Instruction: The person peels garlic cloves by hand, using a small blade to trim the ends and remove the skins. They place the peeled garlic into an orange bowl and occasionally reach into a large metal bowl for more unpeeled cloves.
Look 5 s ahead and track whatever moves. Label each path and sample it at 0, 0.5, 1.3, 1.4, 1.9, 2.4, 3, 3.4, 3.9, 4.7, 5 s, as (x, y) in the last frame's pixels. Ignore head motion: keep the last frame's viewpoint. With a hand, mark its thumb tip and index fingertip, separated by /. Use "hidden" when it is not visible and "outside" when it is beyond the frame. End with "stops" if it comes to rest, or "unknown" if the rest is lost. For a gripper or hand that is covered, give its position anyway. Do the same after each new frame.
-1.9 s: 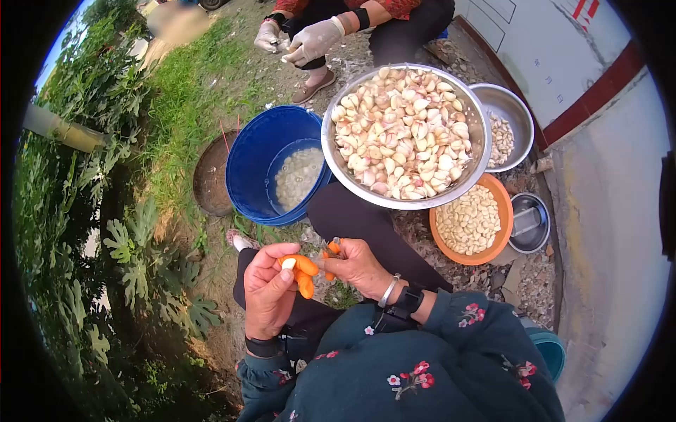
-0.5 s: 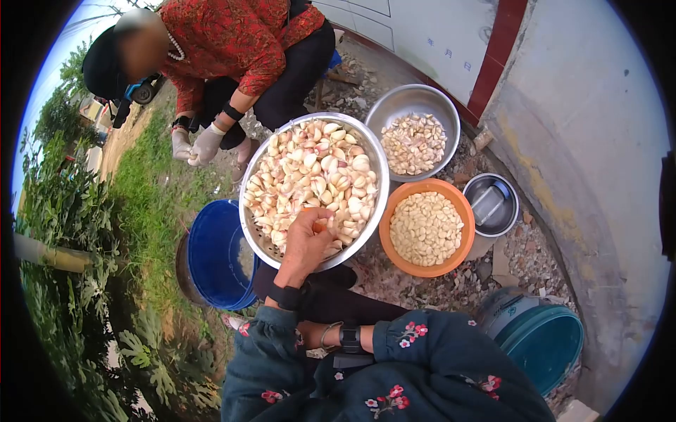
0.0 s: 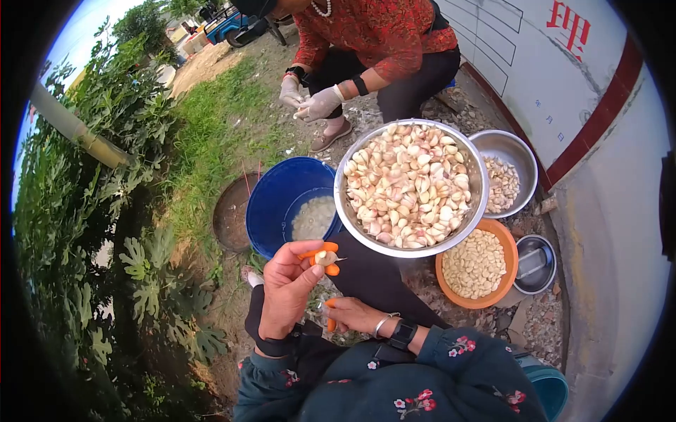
small metal peeling knife: (322, 307) (289, 316) (296, 332) (304, 335) (283, 331) (292, 343) (291, 341) (296, 332) (285, 322) (295, 310) (306, 299)
garlic clove: (325, 257) (269, 313) (258, 334) (246, 333) (265, 332) (274, 344) (267, 342) (254, 333) (269, 328) (279, 319) (270, 310)
left hand: (323, 266)/(321, 241) (269, 317)/(268, 304) (254, 336)/(258, 325) (242, 336)/(245, 322) (260, 333)/(268, 322) (272, 342)/(283, 336) (276, 350)/(275, 333) (253, 336)/(250, 321) (268, 332)/(263, 319) (274, 323)/(282, 309) (259, 307)/(272, 298)
right hand: (323, 309)/(332, 321) (294, 325)/(299, 312) (298, 338)/(308, 338) (304, 336)/(315, 336) (281, 342)/(293, 333) (291, 348)/(302, 343) (293, 344)/(303, 347) (300, 336)/(306, 336) (278, 334)/(292, 332) (287, 322)/(297, 321) (293, 314)/(297, 310)

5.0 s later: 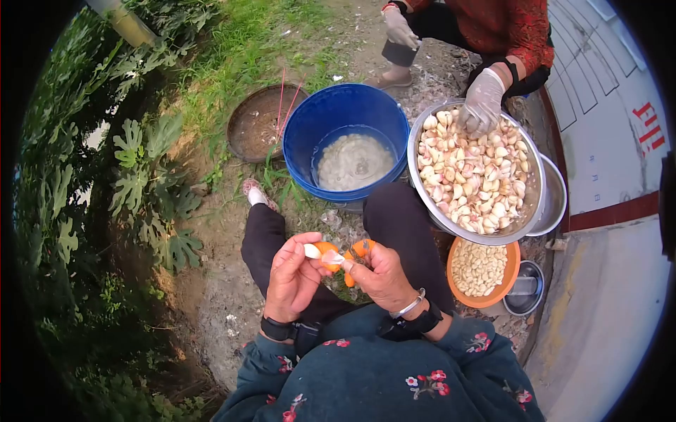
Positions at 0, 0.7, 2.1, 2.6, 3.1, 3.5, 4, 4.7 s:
small metal peeling knife: (362, 250) (340, 238) (364, 261) (328, 277) (320, 296) (321, 289) (320, 278) (323, 274)
garlic clove: (313, 251) (310, 155) hidden hidden hidden hidden hidden hidden
small garlic clove: hidden hidden (384, 183) (305, 271) (301, 290) (291, 276) (289, 273) (294, 266)
left hand: (300, 244)/(317, 236) (315, 151)/(315, 148) (391, 196)/(392, 175) (312, 283)/(307, 261) (309, 300)/(303, 285) (289, 279)/(290, 266) (293, 277)/(291, 263) (292, 266)/(295, 250)
right hand: (342, 264)/(346, 259) (339, 249)/(346, 241) (367, 260)/(368, 273) (331, 287)/(342, 281) (324, 302)/(335, 299) (329, 293)/(342, 292) (321, 288)/(342, 282) (331, 282)/(355, 282)

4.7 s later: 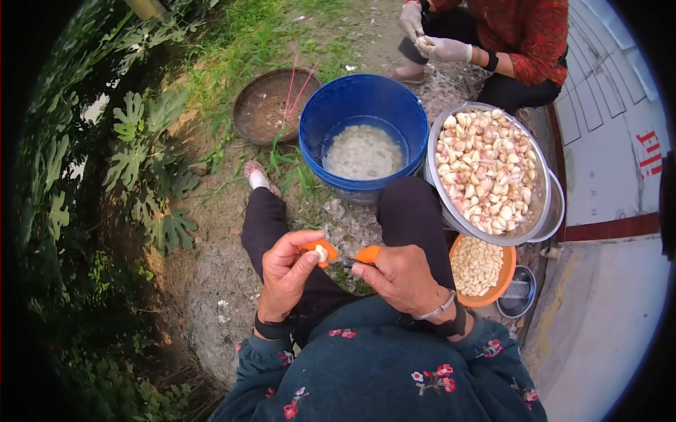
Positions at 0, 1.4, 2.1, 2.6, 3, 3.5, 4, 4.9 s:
small metal peeling knife: (348, 263) (360, 253) (374, 243) (371, 269) (370, 246) (378, 235) hidden hidden
small garlic clove: (320, 253) (340, 253) (356, 252) (330, 225) (327, 210) (335, 190) (368, 115) hidden
left hand: (318, 253)/(321, 237) (331, 251)/(336, 239) (355, 253)/(362, 248) (318, 217)/(337, 212) (314, 201)/(338, 191) (324, 178)/(343, 175) (378, 120)/(376, 114) (453, 125)/(457, 117)
right hand: (356, 271)/(379, 272) (350, 263)/(359, 258) (362, 257)/(372, 258) (359, 279)/(365, 269) (362, 252)/(367, 239) (389, 238)/(370, 246) (383, 237)/(372, 259) (380, 242)/(369, 258)

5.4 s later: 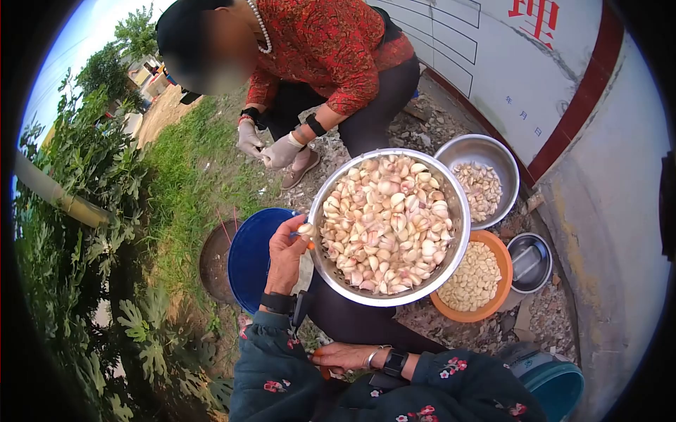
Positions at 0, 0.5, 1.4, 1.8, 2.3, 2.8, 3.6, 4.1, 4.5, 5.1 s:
small metal peeling knife: hidden (312, 361) (287, 390) (292, 390) (299, 384) (306, 378) (295, 397) stops
large garlic clove: (306, 230) (253, 355) (265, 393) (273, 389) (282, 390) (293, 405) (279, 400) (282, 401) (285, 403) (281, 399)
left hand: (310, 236)/(306, 219) (249, 364)/(242, 346) (269, 398)/(260, 383) (278, 392)/(270, 378) (288, 393)/(282, 379) (295, 406)/(291, 389) (283, 407)/(272, 393) (288, 408)/(276, 395) (288, 408)/(279, 396) (286, 399)/(277, 388)
right hand: (311, 356)/(319, 369) (315, 364)/(316, 367) (296, 395)/(293, 388) (300, 392)/(298, 387) (311, 393)/(307, 389) (318, 382)/(324, 382) (302, 403)/(306, 392) (305, 402)/(314, 395) stops

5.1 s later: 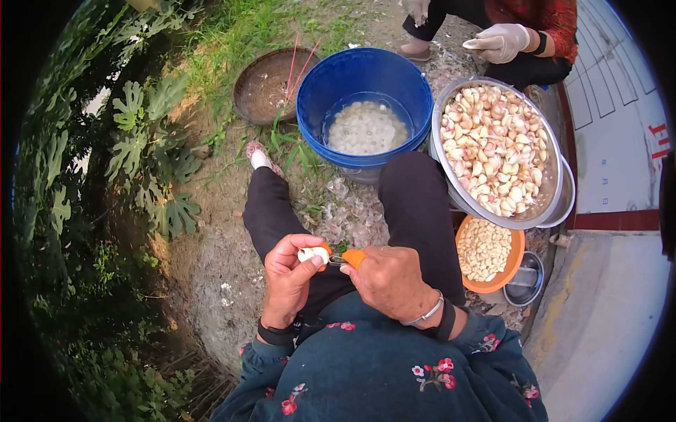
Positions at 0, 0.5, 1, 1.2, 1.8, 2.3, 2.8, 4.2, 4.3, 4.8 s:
small metal peeling knife: (337, 260) (352, 227) (335, 230) (341, 235) (341, 250) (349, 233) (343, 233) (356, 222) (350, 229) (341, 249)
large garlic clove: (313, 256) (307, 263) (317, 245) (322, 247) (331, 259) (324, 254) (326, 248) (316, 245) (311, 241) (321, 244)
left hand: (321, 259)/(317, 239) (311, 266)/(305, 244) (320, 247)/(314, 236) (325, 249)/(321, 240) (326, 255)/(324, 253) (321, 248)/(318, 244) (324, 243)/(321, 244) (332, 250)/(329, 233) (322, 245)/(318, 229) (318, 252)/(325, 229)
right hand: (347, 272)/(365, 272) (355, 239)/(369, 237) (327, 256)/(325, 238) (329, 254)/(331, 238) (339, 269)/(339, 256) (335, 258)/(333, 243) (333, 253)/(337, 249) (348, 235)/(336, 235) (353, 235)/(342, 229) (341, 258)/(357, 248)

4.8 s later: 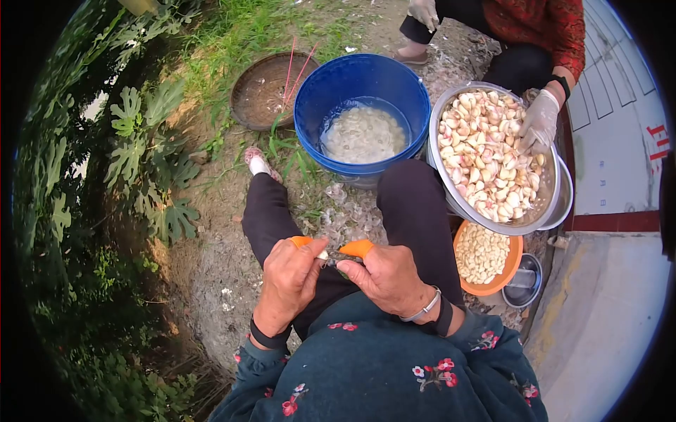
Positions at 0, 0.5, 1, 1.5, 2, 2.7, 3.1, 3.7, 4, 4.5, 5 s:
small metal peeling knife: (340, 260) (336, 268) (323, 269) (335, 254) (335, 271) (335, 267) (354, 238) (354, 247) (362, 243) (378, 233) (397, 221)
large garlic clove: (321, 255) (322, 265) (277, 247) (305, 256) (314, 265) (316, 273) (318, 278) (364, 244) (470, 246) (484, 240) (359, 234)
left hand: (318, 263)/(325, 240) (326, 272)/(330, 254) (277, 253)/(284, 234) (311, 263)/(303, 240) (315, 268)/(313, 258) (319, 277)/(314, 265) (314, 283)/(316, 263) (356, 244)/(360, 232) (469, 245)/(470, 235) (492, 236)/(488, 212) (355, 236)/(358, 215)
right hand: (340, 269)/(356, 258) (343, 271)/(350, 265) (335, 273)/(350, 267) (338, 265)/(338, 242) (344, 281)/(346, 255) (345, 280)/(346, 259) (353, 249)/(357, 241) (354, 249)/(347, 252) (358, 245)/(354, 247) (367, 245)/(363, 246) (405, 233)/(396, 225)

